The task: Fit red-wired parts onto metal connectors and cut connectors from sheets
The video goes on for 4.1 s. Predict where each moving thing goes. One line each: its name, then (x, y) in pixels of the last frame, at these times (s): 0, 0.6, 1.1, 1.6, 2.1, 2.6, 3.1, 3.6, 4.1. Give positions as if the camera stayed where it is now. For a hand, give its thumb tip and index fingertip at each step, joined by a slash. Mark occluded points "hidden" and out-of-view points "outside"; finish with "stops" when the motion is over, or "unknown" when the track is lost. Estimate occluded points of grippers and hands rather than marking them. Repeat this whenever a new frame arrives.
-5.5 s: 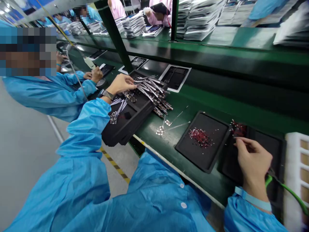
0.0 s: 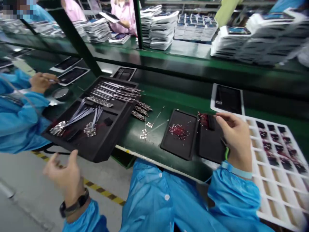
metal connector with ribbon cable: (150, 124) (150, 124) (149, 126) (160, 113) (177, 112) (187, 121) (185, 125) (186, 125) (183, 125)
small red-wired part: hidden hidden hidden hidden (204, 118) (188, 123) (187, 124) (186, 125) (184, 127)
left hand: (78, 151)/(64, 151) (150, 132)/(150, 127) (150, 126)/(151, 124) (162, 113)/(157, 112) (178, 112)/(174, 108) (185, 123)/(188, 122) (183, 125)/(186, 126) (184, 124)/(187, 124) (185, 123)/(181, 121)
right hand: (216, 118)/(215, 115) (208, 128)/(212, 130) (210, 127)/(211, 127) (219, 127)/(216, 128) (207, 118)/(201, 122) (189, 123)/(185, 130) (185, 126)/(183, 131) stops

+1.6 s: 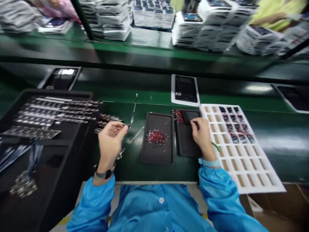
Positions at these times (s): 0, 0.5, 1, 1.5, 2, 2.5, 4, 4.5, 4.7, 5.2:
metal connector with ribbon cable: (127, 126) (146, 120) (159, 127) (159, 130) (160, 130) (157, 131) (158, 136) (158, 137) (158, 137) (140, 121)
small red-wired part: hidden (175, 119) (161, 129) (160, 130) (159, 132) (158, 133) (159, 138) (159, 138) (159, 138) (143, 123)
left hand: (128, 127)/(123, 125) (147, 120)/(142, 115) (157, 129)/(161, 128) (156, 132)/(160, 132) (157, 130)/(160, 130) (157, 129)/(154, 127) (160, 134)/(156, 133) (160, 135)/(156, 134) (160, 134)/(156, 134) (140, 120)/(136, 115)
right hand: (191, 122)/(189, 122) (178, 119)/(174, 123) (161, 130)/(160, 136) (159, 132)/(158, 138) (160, 131)/(160, 134) (159, 132)/(158, 135) (158, 138)/(159, 140) (158, 138)/(159, 141) (157, 138)/(158, 141) (170, 127)/(170, 129)

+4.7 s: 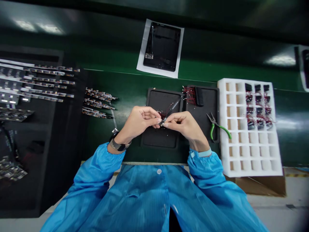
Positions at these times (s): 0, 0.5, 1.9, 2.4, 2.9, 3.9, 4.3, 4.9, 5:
metal connector with ribbon cable: (162, 122) (139, 101) (141, 102) (136, 100) (140, 106) (161, 125) stops
small red-wired part: (164, 124) (143, 104) (143, 104) (139, 103) (143, 102) hidden hidden hidden hidden
left hand: (166, 120)/(161, 118) (140, 100)/(134, 93) (140, 100)/(138, 97) (139, 98)/(138, 94) (144, 103)/(140, 97) (161, 125)/(162, 125) stops
right hand: (162, 124)/(162, 126) (178, 109)/(178, 111) (180, 113)/(178, 113) (177, 115)/(177, 111) (175, 115)/(174, 116) (162, 128)/(162, 130) stops

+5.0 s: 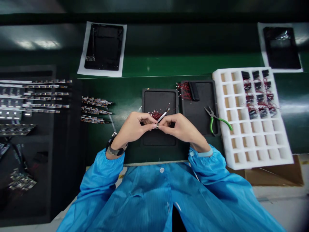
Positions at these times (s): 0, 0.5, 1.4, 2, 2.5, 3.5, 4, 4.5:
metal connector with ribbon cable: (157, 126) (157, 129) (144, 110) outside (274, 53) hidden hidden hidden
left hand: (157, 126)/(158, 124) (158, 129)/(157, 127) (155, 113)/(154, 97) outside (277, 55)/(278, 55) outside outside/(6, 111) (3, 132)/(2, 111)
right hand: (159, 127)/(159, 130) (158, 130)/(158, 132) (203, 100)/(198, 103) (201, 100)/(195, 102) (199, 103)/(195, 104) (192, 98)/(195, 95) unknown

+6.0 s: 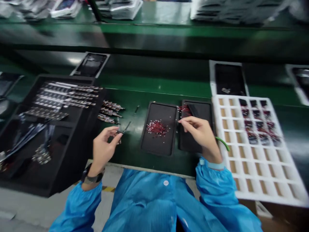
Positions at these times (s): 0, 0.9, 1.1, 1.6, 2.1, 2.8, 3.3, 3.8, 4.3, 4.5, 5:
metal connector with ribbon cable: (119, 134) (167, 124) (167, 125) (167, 127) (167, 127) (167, 127) (144, 109) (147, 108) (146, 109) (143, 111) (161, 130)
small red-wired part: (179, 122) (169, 125) (168, 126) (168, 128) (168, 127) (168, 128) (150, 110) (150, 108) (149, 109) hidden hidden
left hand: (122, 134)/(119, 129) (168, 121)/(165, 120) (168, 122)/(165, 122) (169, 125)/(165, 124) (168, 124)/(166, 124) (168, 125)/(166, 124) (142, 106)/(141, 106) (144, 106)/(143, 105) (146, 107)/(146, 106) (146, 109)/(144, 102) (161, 127)/(162, 127)
right hand: (181, 123)/(179, 124) (168, 125)/(167, 129) (168, 126)/(167, 131) (166, 129)/(166, 134) (167, 128)/(168, 131) (168, 128)/(168, 131) (171, 121)/(173, 122) (168, 118)/(167, 119) (166, 118)/(167, 120) (167, 120)/(167, 124) (161, 131)/(162, 133)

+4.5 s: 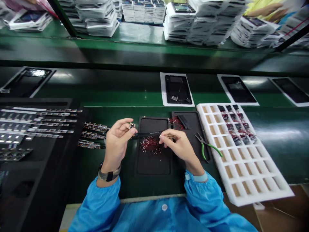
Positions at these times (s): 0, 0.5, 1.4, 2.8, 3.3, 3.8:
metal connector with ribbon cable: (133, 130) (154, 147) (155, 149) (144, 147) (223, 99) hidden
left hand: (136, 129)/(133, 120) (155, 146)/(155, 145) (154, 148)/(153, 148) (148, 146)/(144, 147) (225, 96)/(225, 94) unknown
right hand: (160, 137)/(160, 140) (155, 150)/(157, 152) (155, 153)/(156, 154) (176, 143)/(175, 143) (171, 141)/(170, 141) (173, 140)/(172, 140)

